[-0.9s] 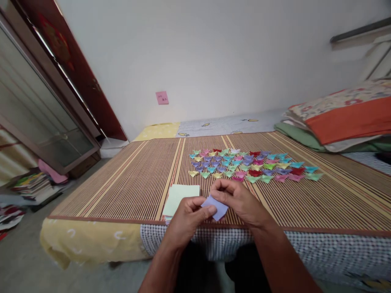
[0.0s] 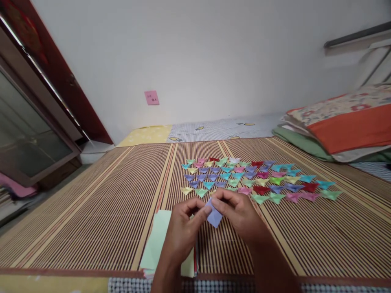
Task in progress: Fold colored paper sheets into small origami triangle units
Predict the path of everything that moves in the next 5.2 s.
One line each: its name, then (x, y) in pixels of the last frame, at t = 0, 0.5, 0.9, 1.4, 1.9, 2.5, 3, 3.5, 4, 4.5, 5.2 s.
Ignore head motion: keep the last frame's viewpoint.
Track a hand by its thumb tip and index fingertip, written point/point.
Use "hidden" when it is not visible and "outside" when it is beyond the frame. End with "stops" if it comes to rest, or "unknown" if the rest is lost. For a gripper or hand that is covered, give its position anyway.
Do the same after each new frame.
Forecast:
lavender origami paper: (214, 214) (210, 208) (210, 211) (207, 209) (199, 204) (199, 207) (199, 206) (201, 210) (202, 210) (201, 208) (201, 205)
left hand: (214, 206)/(212, 217) (211, 199)/(207, 211) (215, 204)/(208, 207) (201, 202)/(208, 203) (199, 207)/(200, 197) (200, 197)/(201, 206) (198, 196)/(195, 204) (201, 201)/(200, 211) (199, 199)/(198, 205) (200, 199)/(203, 193) (199, 197)/(200, 199)
right hand: (211, 200)/(213, 210) (211, 196)/(209, 201) (208, 195)/(210, 203) (207, 191)/(205, 196) (206, 200)/(204, 202) (203, 198)/(208, 207) (203, 198)/(209, 207) (202, 200)/(200, 201) (205, 199)/(208, 206) (204, 198)/(206, 204) (204, 195)/(205, 200)

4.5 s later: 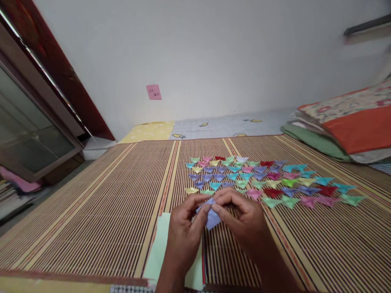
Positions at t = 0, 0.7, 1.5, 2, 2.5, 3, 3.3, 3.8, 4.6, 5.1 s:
left hand: (210, 205)/(213, 198) (209, 203)/(209, 205) (210, 206)/(210, 214) (208, 205)/(208, 211) (210, 205)/(209, 212) (216, 209)/(215, 221) (209, 204)/(210, 214) (208, 206)/(210, 206) (206, 201)/(207, 216) (205, 203)/(204, 218)
right hand: (215, 204)/(217, 212) (215, 200)/(216, 207) (213, 204)/(215, 211) (214, 203)/(218, 210) (214, 202)/(213, 200) (213, 202)/(215, 208) (213, 206)/(218, 217) (209, 208)/(213, 215) (210, 201)/(213, 211) (208, 205)/(208, 211)

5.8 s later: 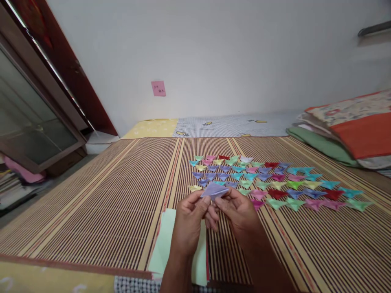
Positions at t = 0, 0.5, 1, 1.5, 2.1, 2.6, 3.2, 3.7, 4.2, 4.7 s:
lavender origami paper: (214, 190) (211, 201) (207, 206) (209, 200) (208, 200) (208, 199) (204, 199) (205, 201) (208, 202) (209, 197)
left hand: (213, 195)/(215, 198) (212, 202)/(215, 197) (202, 195)/(211, 196) (206, 199)/(212, 201) (206, 198)/(207, 202) (207, 198)/(209, 199) (201, 193)/(203, 202) (204, 194)/(205, 205) (207, 197)/(208, 206) (208, 197)/(208, 211)
right hand: (214, 197)/(215, 196) (215, 204)/(211, 200) (215, 204)/(203, 205) (215, 203)/(217, 204) (216, 200)/(218, 208) (216, 200)/(219, 209) (218, 196)/(218, 203) (211, 200)/(215, 214) (210, 204)/(210, 215) (210, 199)/(213, 209)

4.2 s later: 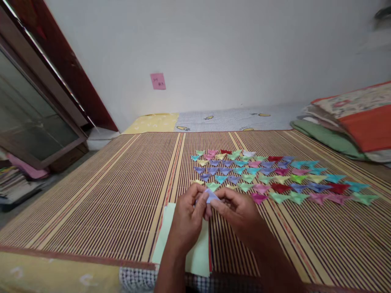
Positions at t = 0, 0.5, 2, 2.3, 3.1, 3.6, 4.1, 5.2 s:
lavender origami paper: (210, 196) (212, 191) (212, 198) (203, 192) (214, 193) (206, 192) (214, 191) (209, 189)
left hand: (209, 191)/(210, 200) (211, 191)/(211, 205) (215, 195)/(212, 204) (205, 190)/(205, 198) (213, 194)/(211, 201) (208, 193)/(212, 183) (211, 194)/(216, 180) (211, 192)/(209, 190)
right hand: (212, 198)/(213, 209) (213, 193)/(216, 203) (215, 191)/(218, 201) (210, 196)/(211, 209) (217, 188)/(217, 195) (216, 188)/(215, 184) (220, 191)/(216, 186) (214, 192)/(211, 194)

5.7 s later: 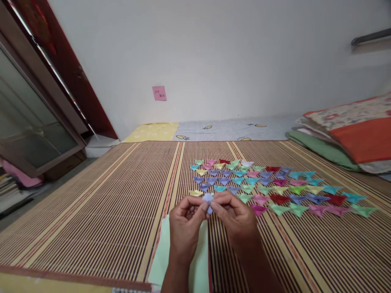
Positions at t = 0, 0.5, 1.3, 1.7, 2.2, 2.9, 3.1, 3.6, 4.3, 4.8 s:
lavender origami paper: (208, 202) (207, 203) (206, 202) (207, 202) (205, 203) (204, 208) (204, 209) (204, 199) (203, 204) (203, 200)
left hand: (208, 202)/(206, 206) (206, 202)/(204, 207) (205, 201)/(202, 204) (206, 201)/(199, 202) (206, 201)/(204, 207) (207, 202)/(205, 209) (205, 202)/(203, 208) (205, 202)/(199, 198) (204, 204)/(205, 204) (206, 204)/(203, 203)
right hand: (213, 203)/(214, 207) (211, 203)/(212, 209) (211, 203)/(212, 209) (210, 201)/(213, 203) (207, 202)/(208, 209) (207, 206)/(211, 216) (207, 206)/(211, 214) (207, 205)/(210, 207) (209, 205)/(208, 211) (209, 204)/(207, 208)

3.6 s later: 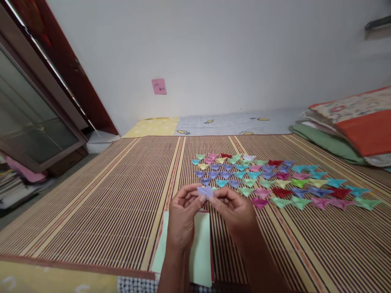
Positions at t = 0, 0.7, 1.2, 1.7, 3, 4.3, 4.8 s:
left hand: (207, 195)/(201, 191) (207, 197)/(207, 197) (208, 197)/(205, 196) stops
right hand: (209, 198)/(212, 200) (211, 198)/(210, 204) (211, 197)/(210, 201) (211, 197)/(210, 202) (211, 196)/(207, 201) stops

